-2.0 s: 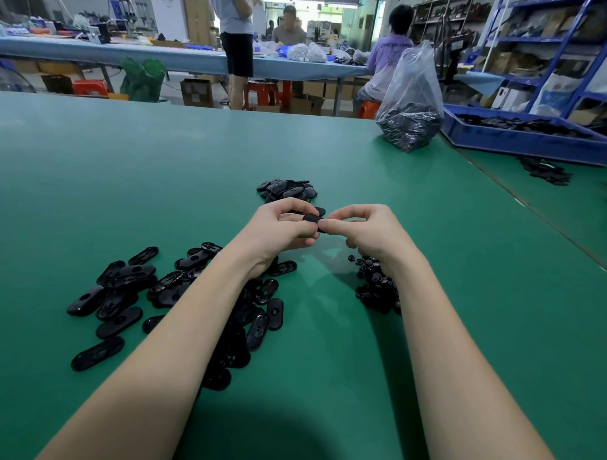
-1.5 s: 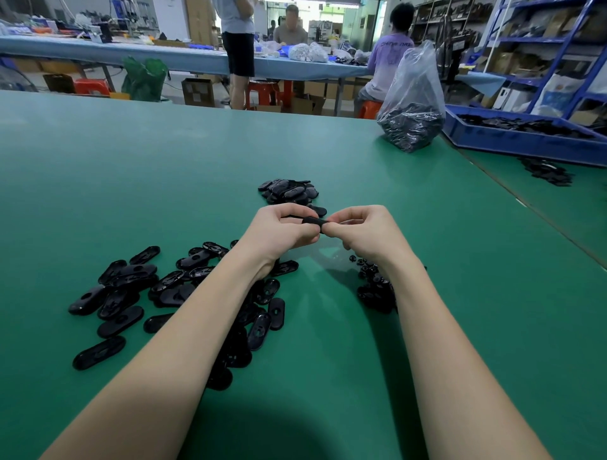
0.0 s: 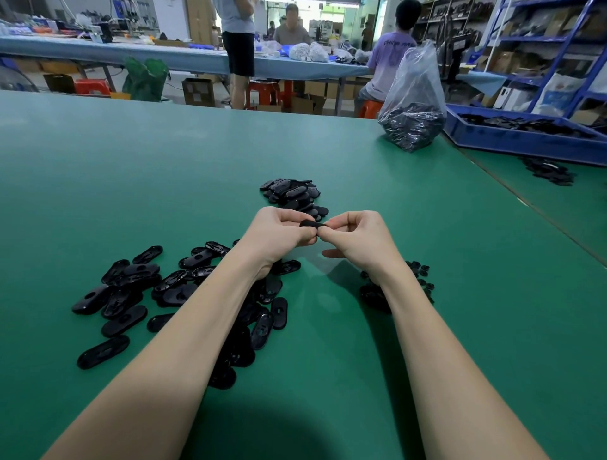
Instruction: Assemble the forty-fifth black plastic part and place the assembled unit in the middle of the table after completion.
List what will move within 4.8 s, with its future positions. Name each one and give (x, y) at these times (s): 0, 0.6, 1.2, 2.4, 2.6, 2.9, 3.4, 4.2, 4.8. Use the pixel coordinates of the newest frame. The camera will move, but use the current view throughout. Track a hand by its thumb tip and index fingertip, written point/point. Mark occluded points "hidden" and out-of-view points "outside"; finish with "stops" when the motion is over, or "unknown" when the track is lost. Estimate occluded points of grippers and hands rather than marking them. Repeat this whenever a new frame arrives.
left hand: (313, 236)/(314, 226) (316, 225)/(318, 209) (322, 229)/(317, 213) (324, 230)/(325, 214) (317, 233)/(321, 217) (314, 232)/(316, 219) (313, 233)/(314, 222) (312, 230)/(319, 220) (315, 229)/(319, 220)
right hand: (319, 232)/(325, 232) (321, 221)/(326, 221) (324, 216)/(324, 214) (323, 221)/(332, 221) (318, 221)/(329, 224) (321, 224)/(325, 223) (322, 228)/(325, 227) stops

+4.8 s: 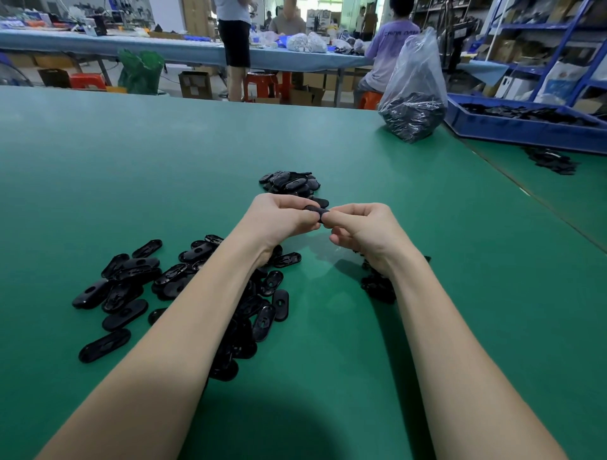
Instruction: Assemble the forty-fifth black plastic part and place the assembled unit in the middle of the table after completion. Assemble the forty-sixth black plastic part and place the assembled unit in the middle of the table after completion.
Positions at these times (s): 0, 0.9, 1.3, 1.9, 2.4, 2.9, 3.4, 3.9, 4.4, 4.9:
black oval plastic shell: (316, 212) (314, 214) (313, 209) (311, 212) (317, 203) (307, 184) hidden hidden hidden hidden
black oval plastic shell: (286, 260) (286, 260) (286, 260) (286, 260) (286, 260) (289, 258) (328, 225) (321, 223) (323, 215) (321, 215)
small black plastic insert: hidden hidden hidden hidden hidden hidden hidden (351, 245) (330, 217) hidden
left hand: (316, 221)/(320, 211) (314, 220)/(316, 213) (313, 214)/(317, 209) (313, 216)/(316, 211) (320, 208)/(313, 202) (315, 186)/(306, 177) (330, 222)/(331, 215) (318, 223)/(316, 215) (320, 221)/(322, 208) (316, 220)/(319, 209)
right hand: (322, 221)/(325, 219) (324, 222)/(324, 222) (320, 219)/(324, 220) (315, 219)/(321, 223) (331, 209)/(335, 207) (294, 260)/(298, 250) (333, 225)/(335, 215) (354, 240)/(351, 239) (332, 216)/(332, 214) (322, 209)/(331, 212)

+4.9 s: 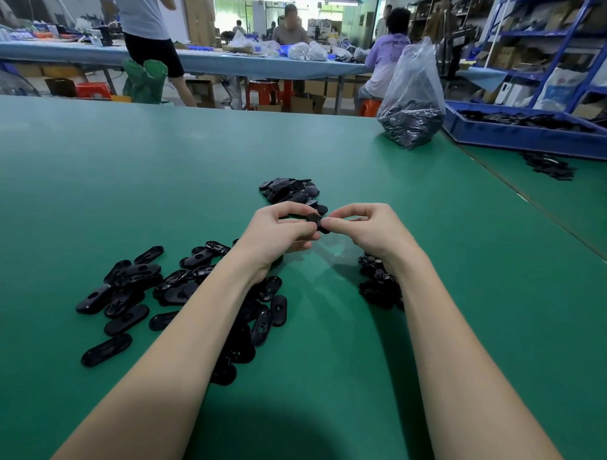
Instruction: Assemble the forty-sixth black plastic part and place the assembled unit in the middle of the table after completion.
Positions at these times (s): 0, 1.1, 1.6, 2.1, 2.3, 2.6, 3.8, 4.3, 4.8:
black oval plastic shell: (318, 223) (312, 230) (311, 229) (312, 230) (310, 224) (310, 224) (310, 219) (297, 189) hidden
black oval plastic shell: hidden hidden hidden hidden hidden hidden hidden (269, 260) (283, 253)
left hand: (313, 228)/(315, 217) (314, 237)/(313, 229) (315, 238)/(314, 229) (314, 239)/(315, 231) (314, 232)/(316, 224) (312, 229)/(315, 223) (310, 228)/(308, 217) (302, 189)/(293, 181) (293, 212)/(294, 210)
right hand: (318, 217)/(328, 220) (319, 233)/(324, 235) (317, 232)/(324, 233) (316, 231)/(323, 232) (317, 228)/(321, 228) (319, 229)/(321, 228) (327, 222)/(328, 219) (310, 241)/(309, 240) (288, 257)/(297, 253)

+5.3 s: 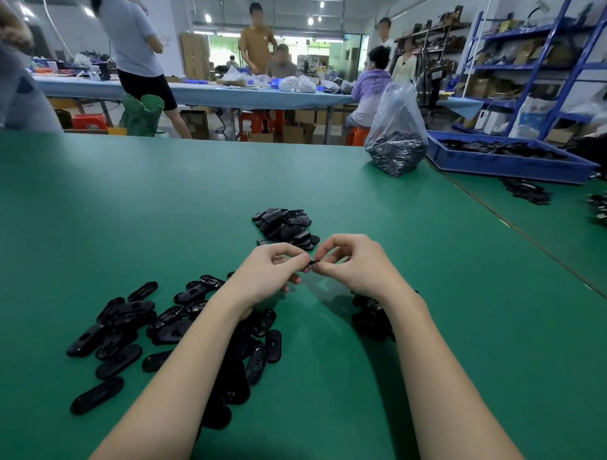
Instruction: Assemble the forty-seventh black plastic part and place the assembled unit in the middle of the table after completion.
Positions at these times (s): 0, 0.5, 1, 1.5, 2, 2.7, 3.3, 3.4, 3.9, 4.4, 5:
small black plastic insert: hidden hidden hidden (326, 257) (318, 255) (314, 257) hidden hidden hidden hidden hidden
left hand: (307, 257)/(309, 261) (301, 262)/(307, 257) (300, 260)/(308, 259) (302, 268)/(309, 257) (304, 271)/(309, 252) (304, 265)/(308, 252) (304, 265)/(310, 257) (304, 265)/(310, 256) (303, 269)/(306, 260) (304, 267)/(303, 258) (304, 260)/(303, 250)
right hand: (312, 266)/(319, 261) (363, 279)/(353, 278) (348, 281)/(350, 276) (326, 261)/(326, 257) (322, 260)/(317, 256) (316, 257)/(317, 258) (311, 261)/(314, 256) (310, 259)/(315, 255) (303, 264)/(314, 264) (308, 263)/(316, 265) (309, 257)/(317, 260)

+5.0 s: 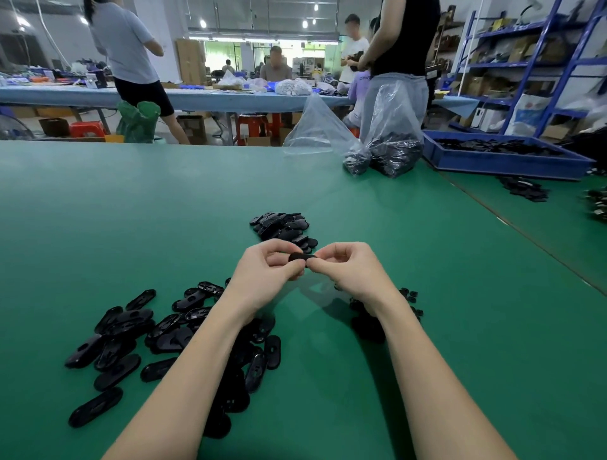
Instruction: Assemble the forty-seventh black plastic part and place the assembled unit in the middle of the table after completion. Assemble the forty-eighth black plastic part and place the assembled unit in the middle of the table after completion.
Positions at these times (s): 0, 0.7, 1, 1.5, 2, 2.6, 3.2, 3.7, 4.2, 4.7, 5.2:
black oval plastic shell: (301, 258) (287, 222) hidden hidden hidden hidden hidden hidden hidden hidden hidden
black oval plastic shell: hidden (259, 281) (259, 281) (271, 287) (298, 270) (300, 269) (303, 269) (309, 263) stops
left hand: (301, 264)/(301, 254) (291, 222)/(286, 217) (279, 217)/(276, 224) (274, 249)/(276, 251) (300, 270)/(303, 265) (294, 274)/(304, 264) (299, 274)/(307, 263) (304, 274)/(310, 258) (305, 270)/(309, 253) stops
right hand: (307, 261)/(315, 263) (316, 265)/(317, 269) (303, 273)/(304, 275) (275, 286)/(273, 280) (301, 274)/(299, 269) (364, 285)/(352, 283) (352, 275)/(338, 274) (324, 265)/(323, 259) (324, 258)/(324, 255) (322, 259)/(322, 255) (315, 257)/(321, 253)

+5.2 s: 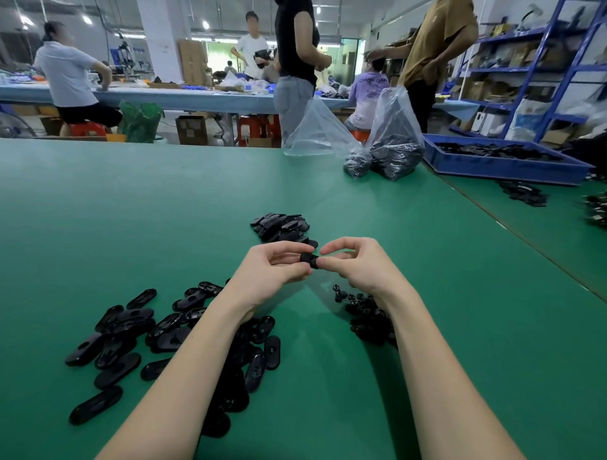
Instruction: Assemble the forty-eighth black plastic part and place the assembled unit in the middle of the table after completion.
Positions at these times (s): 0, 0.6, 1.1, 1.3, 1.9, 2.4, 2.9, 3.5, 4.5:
black oval plastic shell: (310, 260) (307, 266) (307, 269) (307, 265) (303, 269) (304, 271) (302, 266) (290, 222) hidden
left hand: (309, 271)/(313, 251) (309, 276)/(314, 258) (308, 280)/(316, 264) (304, 276)/(312, 260) (303, 277)/(306, 267) (306, 278)/(305, 270) (301, 274)/(307, 264) (292, 221)/(287, 218) (288, 243)/(293, 250)
right hand: (316, 259)/(321, 255) (309, 265)/(314, 265) (312, 270)/(315, 268) (307, 265)/(316, 262) (309, 272)/(313, 271) (306, 274)/(316, 274) (311, 264)/(316, 264) (317, 266)/(318, 269) (288, 274)/(287, 280)

